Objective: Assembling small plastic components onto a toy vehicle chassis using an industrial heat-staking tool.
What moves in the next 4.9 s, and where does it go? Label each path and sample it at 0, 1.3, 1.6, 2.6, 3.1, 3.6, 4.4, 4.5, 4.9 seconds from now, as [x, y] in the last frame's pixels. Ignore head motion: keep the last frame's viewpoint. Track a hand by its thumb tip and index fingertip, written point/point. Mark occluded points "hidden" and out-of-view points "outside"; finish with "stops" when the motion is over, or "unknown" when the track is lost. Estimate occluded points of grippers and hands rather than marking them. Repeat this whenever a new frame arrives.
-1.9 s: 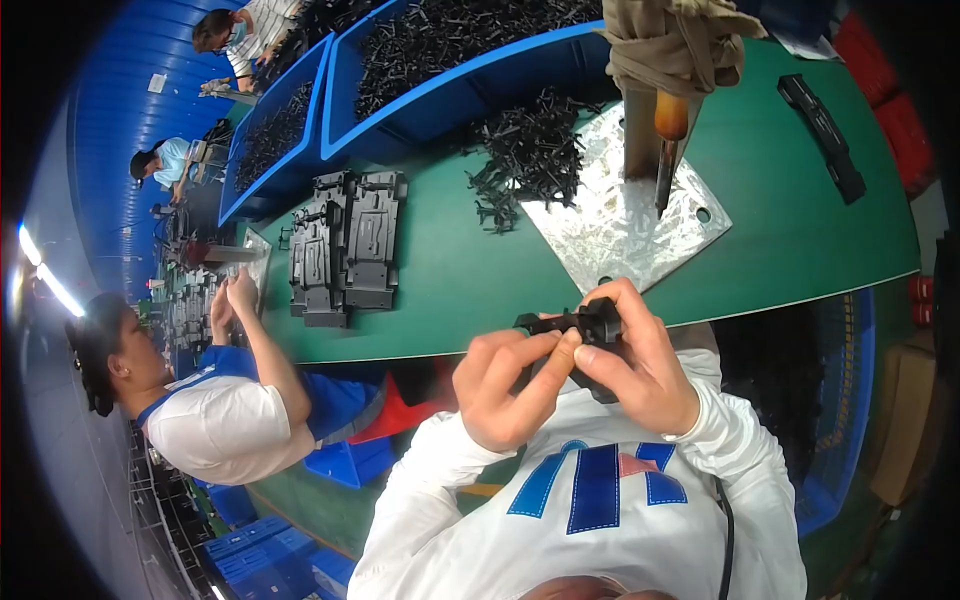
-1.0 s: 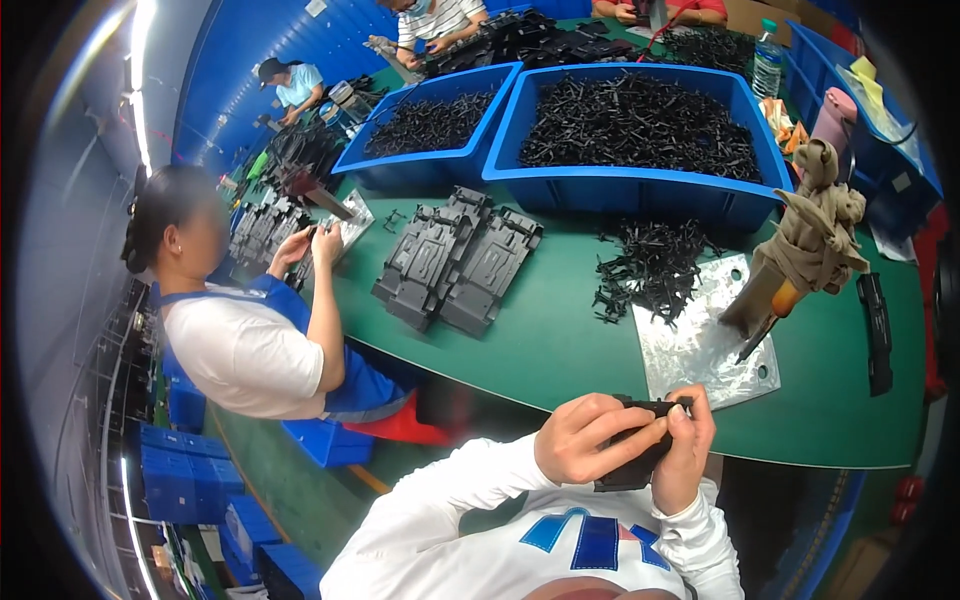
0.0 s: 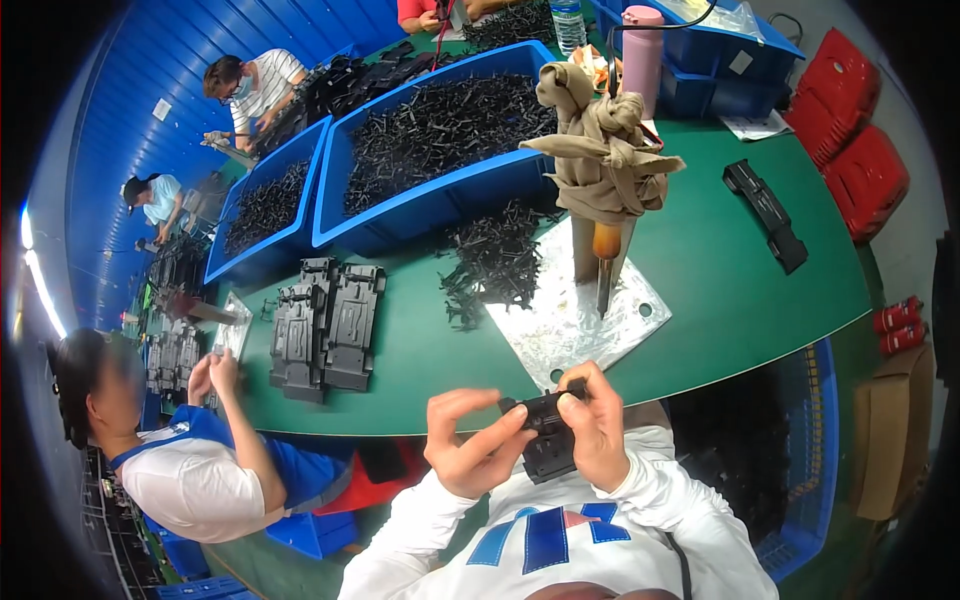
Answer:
black toy car chassis: [547, 430] [553, 436] [541, 440] [518, 434] [530, 437] [560, 436] [583, 445] stops
left hand: [522, 426]/[521, 409] [530, 441]/[527, 434] [518, 443]/[519, 435] [502, 440]/[495, 425] [514, 441]/[505, 427] [540, 438]/[534, 427] [570, 444]/[569, 430] [568, 439]/[566, 422] [568, 436]/[555, 411]
right hand: [561, 396]/[559, 392] [564, 415]/[562, 397] [555, 421]/[559, 401] [528, 413]/[538, 401] [539, 414]/[545, 400] [577, 407]/[577, 397] [610, 407]/[607, 396] [605, 401]/[602, 393] [601, 404]/[602, 395]

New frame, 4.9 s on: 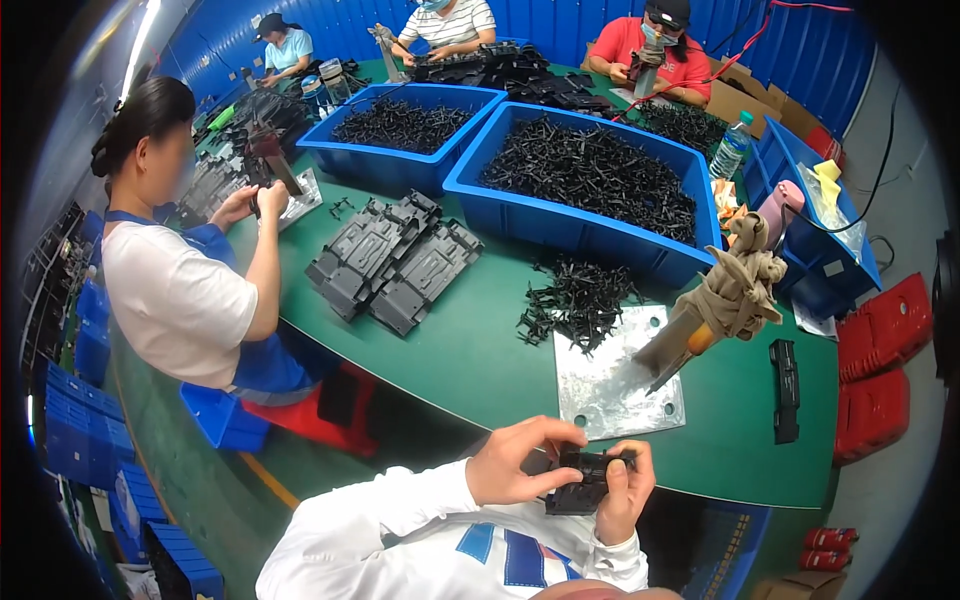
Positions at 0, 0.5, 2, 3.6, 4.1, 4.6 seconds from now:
black toy car chassis: [582, 481] [580, 482] [577, 454] stops
left hand: [574, 471]/[577, 446] [563, 479]/[582, 454] [558, 446]/[568, 431] stops
right hand: [615, 458]/[612, 453] [597, 460]/[602, 453] [552, 474]/[568, 445] unknown

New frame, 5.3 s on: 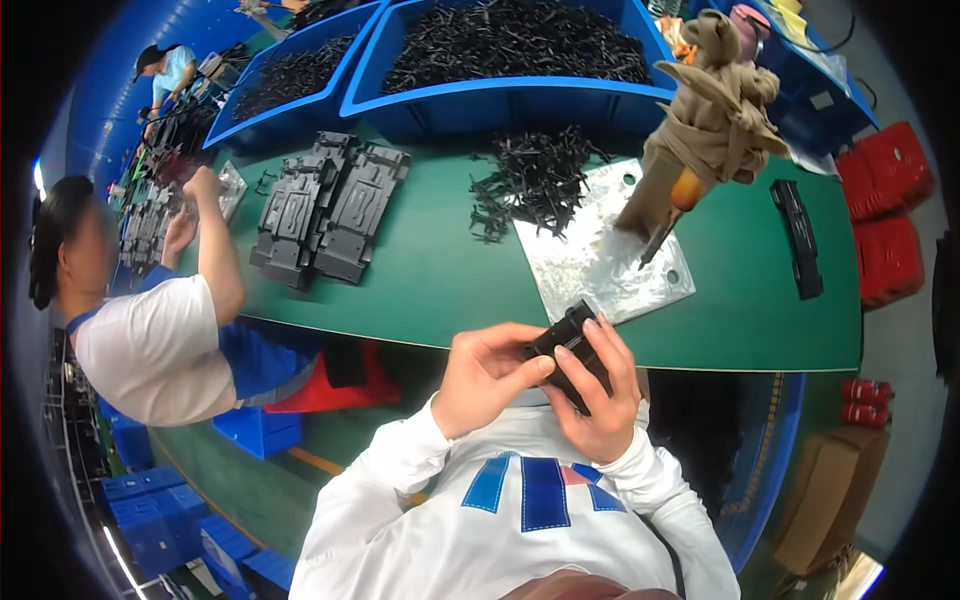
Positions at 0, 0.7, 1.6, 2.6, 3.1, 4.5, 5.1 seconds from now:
black toy car chassis: [576, 360] [570, 361] [585, 377] [639, 366] [637, 371] [640, 372] [645, 371]
left hand: [545, 361]/[550, 333] [541, 360]/[546, 333] [550, 353]/[563, 323] [590, 289]/[588, 278] [588, 288]/[592, 288] [587, 285]/[594, 287] [592, 291]/[597, 288]
right hand: [556, 381]/[560, 347] [554, 385]/[547, 350] [586, 365]/[579, 317] [654, 303]/[615, 289] [658, 304]/[607, 291] [660, 303]/[606, 291] [659, 307]/[620, 288]

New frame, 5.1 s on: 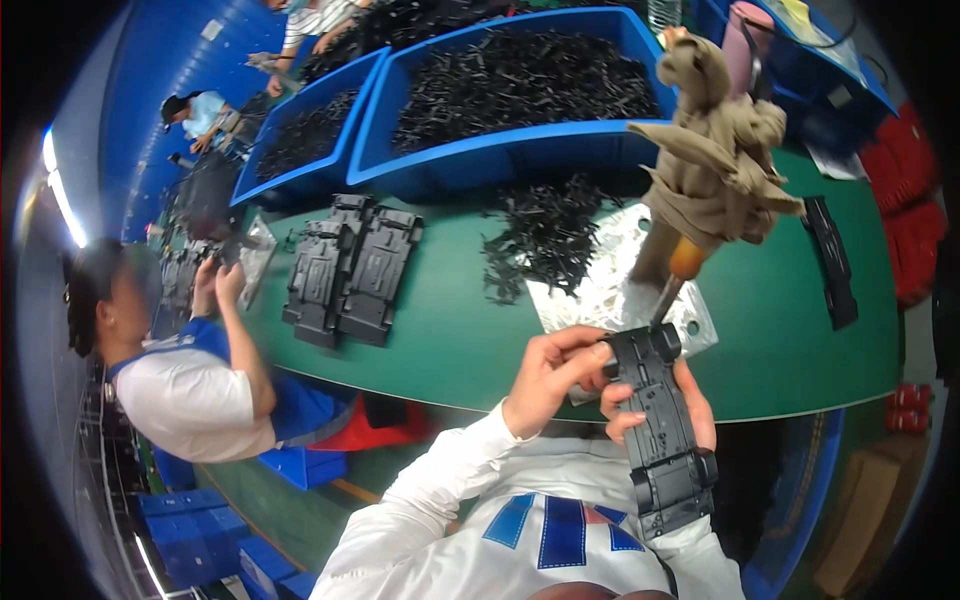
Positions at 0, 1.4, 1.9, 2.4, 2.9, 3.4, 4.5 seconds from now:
right hand: [675, 357]/[632, 342] [678, 356]/[618, 346] stops

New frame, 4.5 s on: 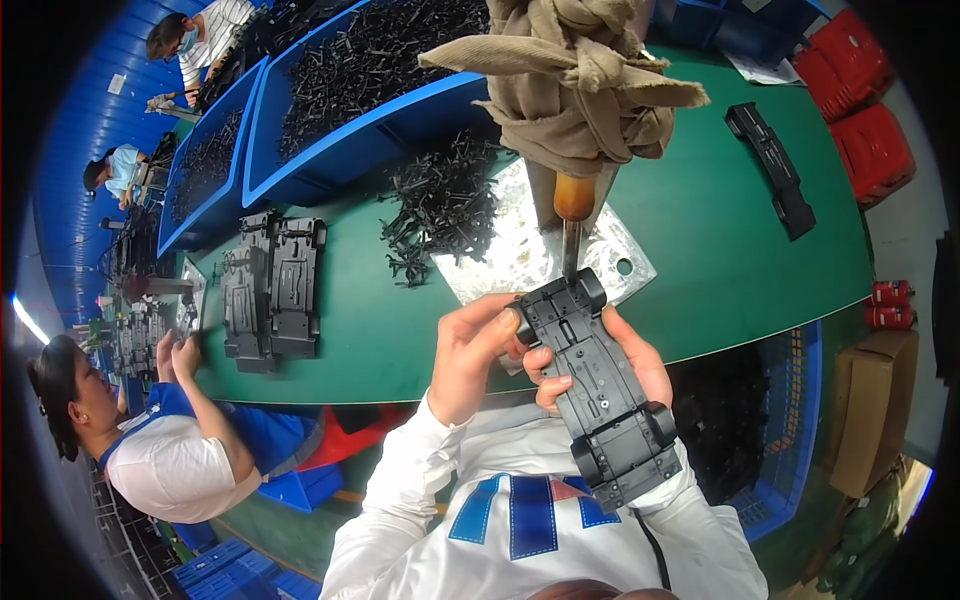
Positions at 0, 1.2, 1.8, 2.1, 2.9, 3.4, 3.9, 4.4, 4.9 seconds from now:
black toy car chassis: [594, 388] [617, 379] stops
left hand: [508, 314]/[526, 302] [551, 311]/[558, 286] [549, 310]/[550, 281] [549, 312]/[548, 280] [549, 312]/[549, 282] [550, 309]/[547, 282] [554, 316]/[550, 286] [554, 315]/[553, 286] [548, 311]/[546, 284]
right hand: [609, 304]/[540, 307] [640, 301]/[580, 293] [643, 302]/[582, 292] [642, 299]/[587, 293] [642, 301]/[590, 296] [645, 299]/[586, 291] stops

